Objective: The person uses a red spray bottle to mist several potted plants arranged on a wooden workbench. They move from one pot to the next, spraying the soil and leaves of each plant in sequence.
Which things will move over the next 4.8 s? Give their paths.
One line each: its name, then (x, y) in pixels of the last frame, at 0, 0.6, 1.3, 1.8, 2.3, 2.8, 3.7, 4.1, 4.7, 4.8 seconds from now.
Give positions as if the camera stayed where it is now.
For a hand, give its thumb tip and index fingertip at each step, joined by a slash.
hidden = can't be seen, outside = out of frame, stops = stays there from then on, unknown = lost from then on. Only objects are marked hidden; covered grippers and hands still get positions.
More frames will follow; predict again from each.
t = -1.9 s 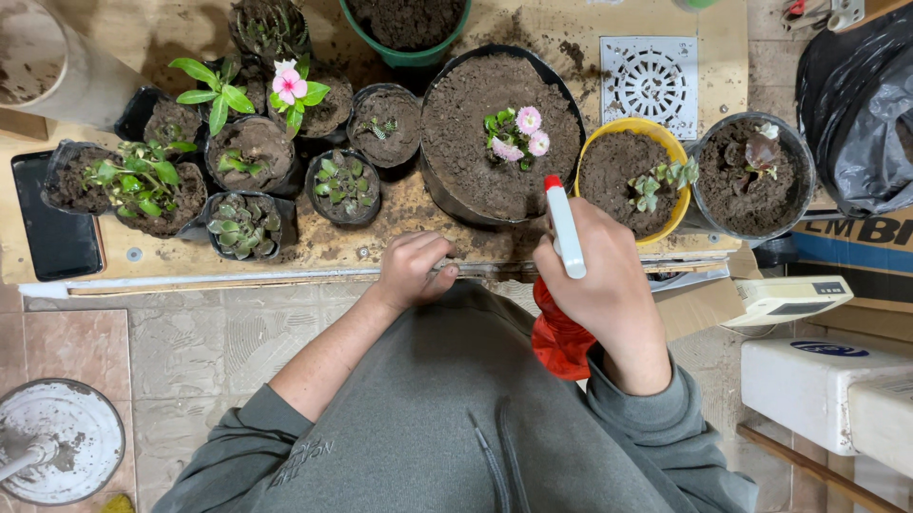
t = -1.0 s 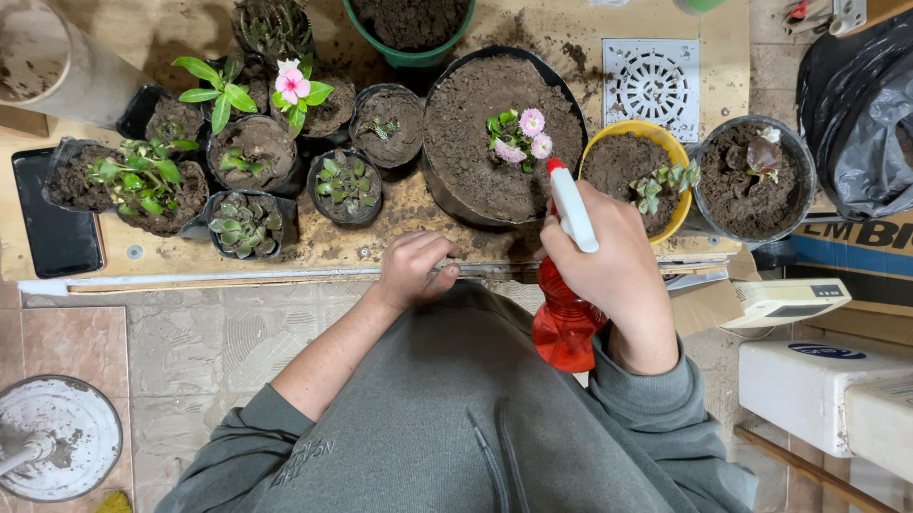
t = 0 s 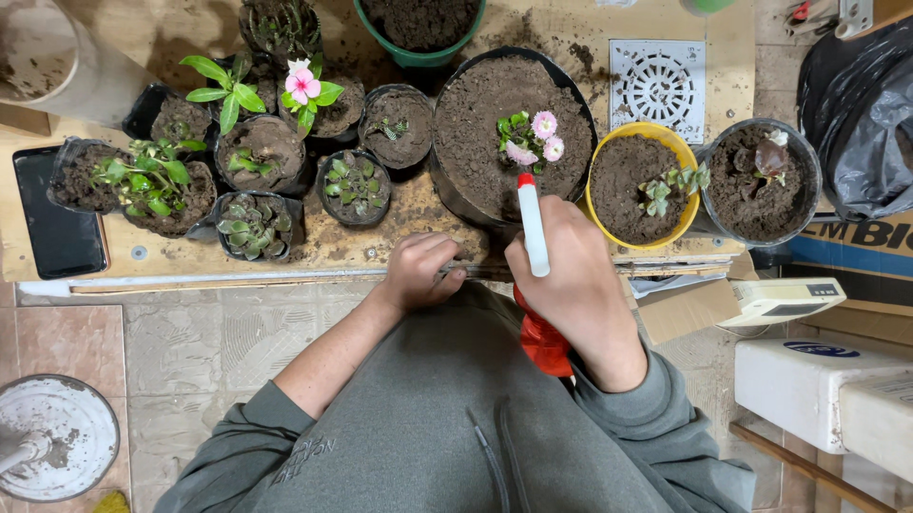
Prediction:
red spray bottle with white trigger head: (539, 304) (546, 312) (550, 310) (550, 298) (549, 295) (549, 298) (556, 307) (562, 314) (569, 327) (567, 330)
left hand: (465, 271)/(458, 262) (494, 169)/(506, 129) (511, 147)/(508, 138) (514, 136)/(514, 128) (518, 138)/(517, 130) (502, 114)/(518, 133) (490, 112)/(512, 138) (480, 120)/(498, 145) (476, 249)/(480, 243) (473, 254)/(468, 254)
right hand: (524, 236)/(530, 228) (530, 251)/(536, 231) (533, 242)/(535, 233) (536, 223)/(539, 223) (535, 224)/(539, 225) (534, 224)/(538, 221) (541, 236)/(543, 234) (542, 254)/(541, 243) (535, 275)/(536, 258) (530, 281)/(529, 255)

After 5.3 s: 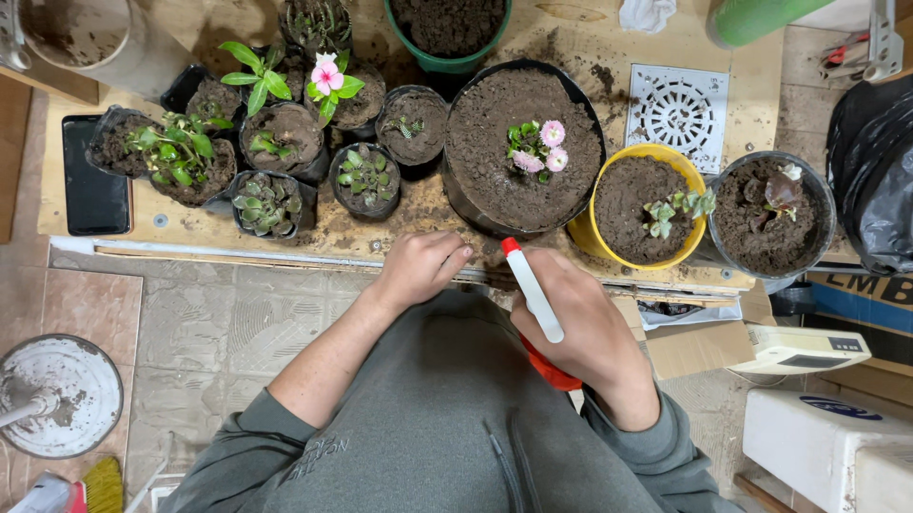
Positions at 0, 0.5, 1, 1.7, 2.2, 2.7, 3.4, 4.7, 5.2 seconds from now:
red spray bottle with white trigger head: (544, 342) (552, 347) (534, 357) (572, 375) (681, 374) (746, 376) (765, 367) stops
left hand: (468, 250)/(457, 257) (483, 263)/(470, 271) (490, 277)/(479, 284) (539, 339)/(547, 312) (680, 342)/(686, 322) (756, 354)/(757, 330) (740, 314)/(741, 308) (666, 303)/(643, 299) (665, 305)/(645, 300)
right hand: (514, 302)/(510, 270) (523, 298)/(517, 261) (523, 306)/(530, 259) (589, 317)/(603, 289) (703, 321)/(706, 300) (762, 310)/(757, 316) (763, 300)/(754, 298) (768, 297)/(760, 298) (776, 293)/(764, 292)

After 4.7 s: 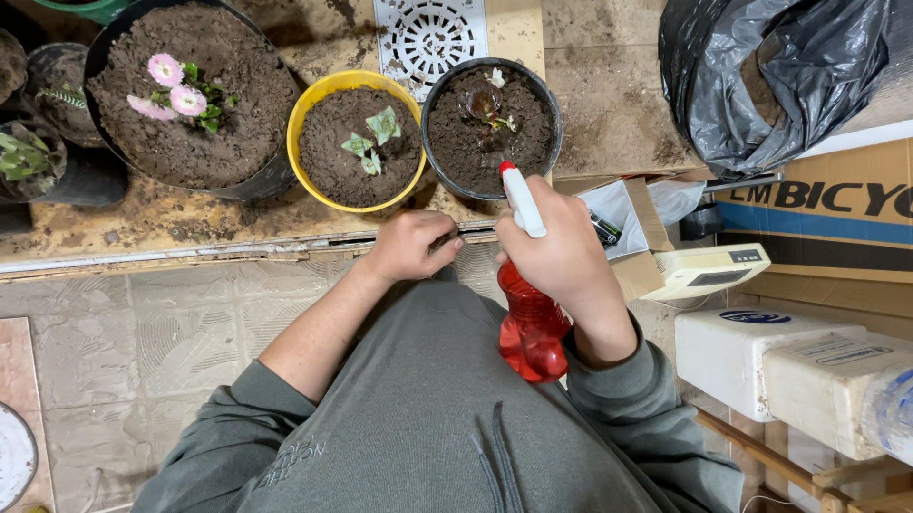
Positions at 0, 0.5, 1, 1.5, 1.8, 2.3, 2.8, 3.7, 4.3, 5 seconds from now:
red spray bottle with white trigger head: (528, 288) (523, 287) (521, 282) (530, 276) (527, 273) (549, 263) (591, 253) (577, 256) (531, 290) (521, 277)
right hand: (508, 214)/(509, 217) (514, 209)/(514, 210) (510, 208)/(514, 201) (516, 203)/(523, 195) (516, 201)/(522, 194) (524, 195)/(528, 191) (554, 181)/(541, 182) (545, 194)/(543, 204) (503, 214)/(518, 223) (489, 189)/(505, 198)

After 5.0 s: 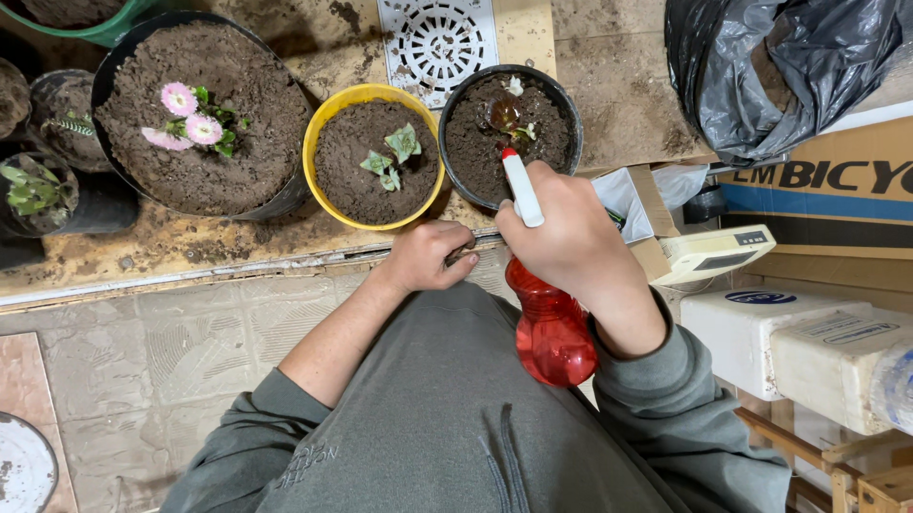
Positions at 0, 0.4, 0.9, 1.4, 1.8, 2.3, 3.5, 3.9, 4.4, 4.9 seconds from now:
red spray bottle with white trigger head: (544, 288) (538, 285) (549, 311) (544, 307) (536, 296) (526, 287) (525, 289) (528, 294) (532, 299) (535, 301)
right hand: (508, 201)/(523, 208) (507, 197)/(520, 206) (529, 244)/(536, 243) (515, 233)/(525, 236) (508, 218)/(521, 224) (498, 204)/(513, 214) (496, 202)/(504, 218) (498, 209)/(509, 223) (504, 218)/(516, 231) (505, 214)/(514, 234)

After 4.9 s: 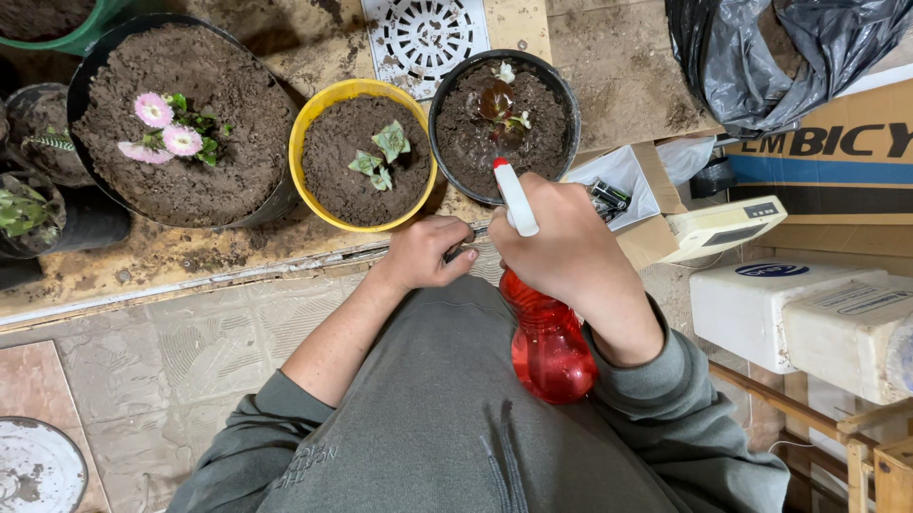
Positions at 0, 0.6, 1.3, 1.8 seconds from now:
red spray bottle with white trigger head: (538, 298) (544, 294) (559, 296) (556, 292)
right hand: (503, 210)/(514, 230) (518, 211)/(527, 222) (536, 214)/(551, 228) (524, 210)/(536, 227)

